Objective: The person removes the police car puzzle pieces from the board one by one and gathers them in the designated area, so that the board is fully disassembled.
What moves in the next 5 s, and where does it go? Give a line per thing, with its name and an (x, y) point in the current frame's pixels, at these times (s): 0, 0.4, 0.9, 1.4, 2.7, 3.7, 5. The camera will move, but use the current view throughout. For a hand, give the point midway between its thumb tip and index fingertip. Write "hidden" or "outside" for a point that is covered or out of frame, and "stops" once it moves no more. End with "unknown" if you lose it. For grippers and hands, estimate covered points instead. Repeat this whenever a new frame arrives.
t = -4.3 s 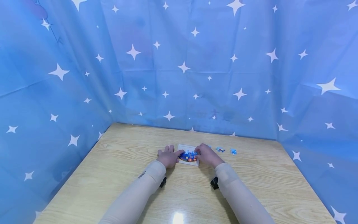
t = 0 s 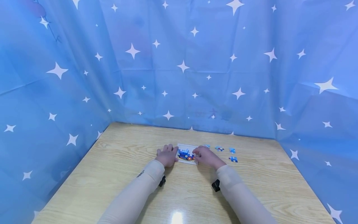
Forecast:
blue and white puzzle piece: (187, 154) (188, 153) (188, 153) (187, 152) (199, 152) (213, 154) (221, 156)
right hand: (197, 156) (193, 153) (191, 153) (192, 151) (204, 152) (218, 154) (227, 157)

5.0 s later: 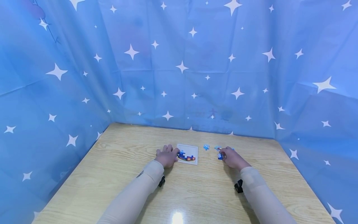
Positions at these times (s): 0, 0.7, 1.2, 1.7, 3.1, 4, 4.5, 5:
right hand: (226, 157) (211, 152) (190, 153) (187, 155) (187, 154) stops

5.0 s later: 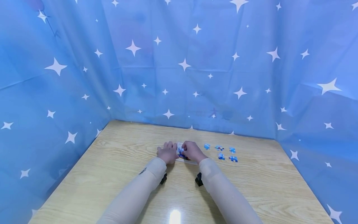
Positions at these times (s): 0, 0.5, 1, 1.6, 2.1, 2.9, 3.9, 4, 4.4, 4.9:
blue puzzle piece with white patch: (181, 151) (182, 150) (186, 149) (194, 150) (201, 151) (208, 154) hidden hidden hidden hidden
right hand: (186, 151) (185, 151) (190, 151) (198, 152) (206, 153) (214, 157) (201, 157) (199, 158) (198, 162) (199, 162)

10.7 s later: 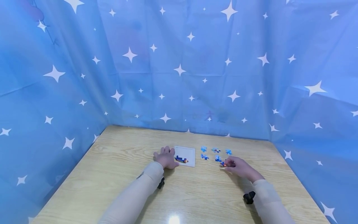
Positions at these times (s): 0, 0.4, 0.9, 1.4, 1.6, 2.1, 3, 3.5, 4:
blue and orange puzzle piece: (223, 164) (230, 167) stops
right hand: (229, 168) (236, 171) (238, 172) (238, 172) (237, 169) (218, 161) (189, 161) stops

